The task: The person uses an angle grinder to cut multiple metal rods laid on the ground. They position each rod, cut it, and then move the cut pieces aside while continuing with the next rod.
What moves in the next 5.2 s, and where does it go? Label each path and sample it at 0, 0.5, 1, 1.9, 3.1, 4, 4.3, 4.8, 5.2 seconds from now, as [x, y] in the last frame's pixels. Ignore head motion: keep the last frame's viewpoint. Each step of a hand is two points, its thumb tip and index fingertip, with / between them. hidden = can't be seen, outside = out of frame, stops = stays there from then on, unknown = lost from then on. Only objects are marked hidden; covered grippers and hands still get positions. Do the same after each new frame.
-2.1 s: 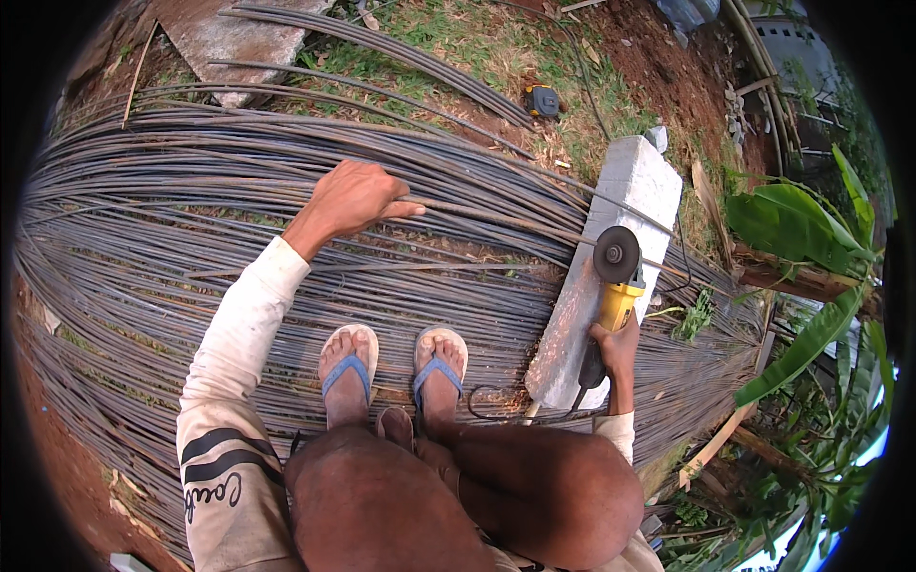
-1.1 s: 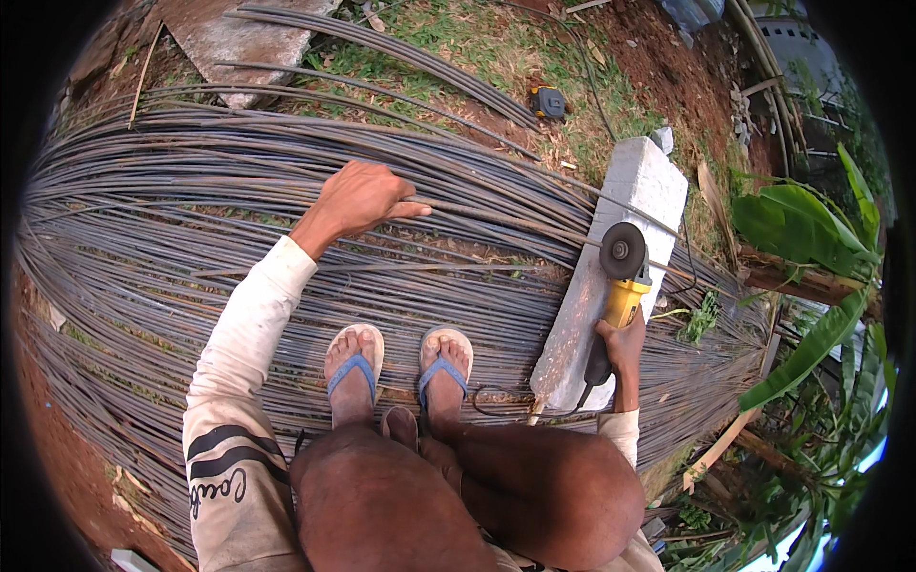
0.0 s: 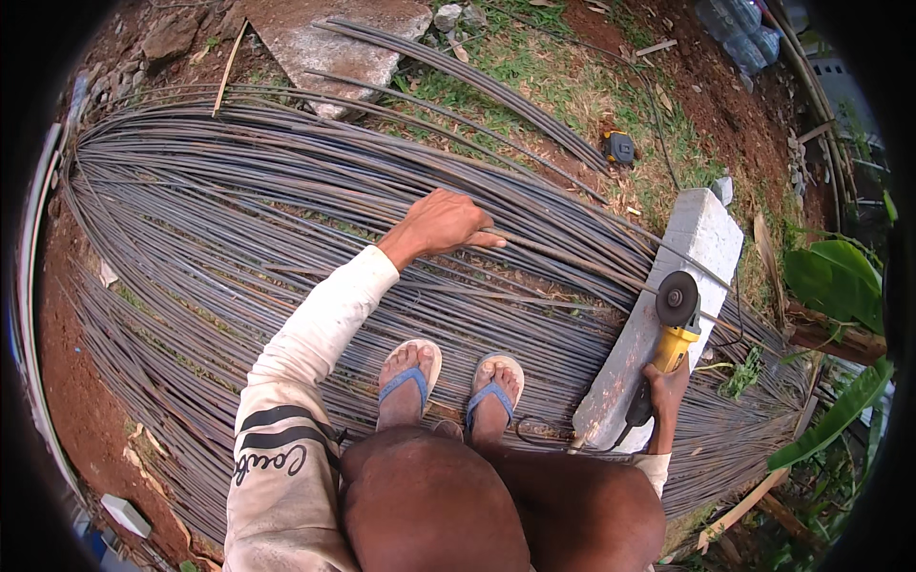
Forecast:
yellow angle grinder: [671, 346] [667, 345] [663, 353] [658, 381] [658, 395] [658, 400] stops
rusty steel rod piece: [501, 235] [505, 238] [501, 238] [483, 231] [501, 232] [486, 252] [483, 248] [502, 204] [479, 274]
left hand: [501, 247]/[465, 234] [504, 249]/[465, 236] [499, 248]/[463, 234] [475, 232]/[428, 231] [489, 230]/[418, 225] [478, 253]/[434, 241] [481, 250]/[450, 248] [520, 225]/[471, 206] [476, 274]/[452, 274]
right hand: [648, 368]/[665, 348] [645, 369]/[668, 340] [638, 375]/[658, 353] [632, 394]/[651, 376] [633, 408]/[653, 389] [633, 409]/[644, 398] stops

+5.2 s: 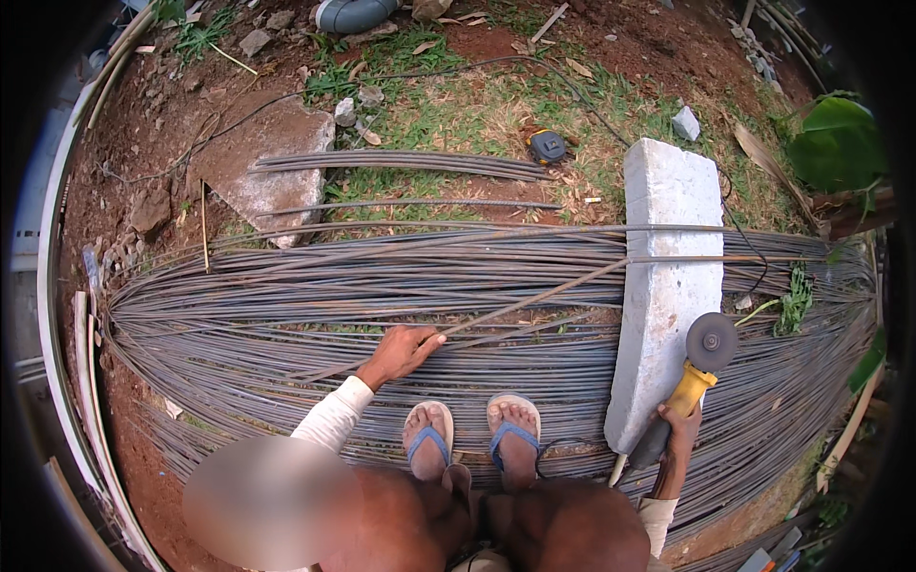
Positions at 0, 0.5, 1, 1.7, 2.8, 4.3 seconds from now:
yellow angle grinder: [690, 388] [687, 390] [690, 392] [683, 392] [678, 401] [679, 403]
rusty steel rod piece: [448, 332] [405, 312] [428, 143] [414, 184] hidden hidden
long gray steel rod: [464, 232] [464, 232] [464, 232] [464, 232] [471, 237] [492, 243]
left hand: [442, 334]/[428, 339] [415, 317]/[383, 313] [379, 162]/[364, 180] [396, 203]/[394, 187] [401, 250]/[354, 265] [392, 257]/[329, 269]

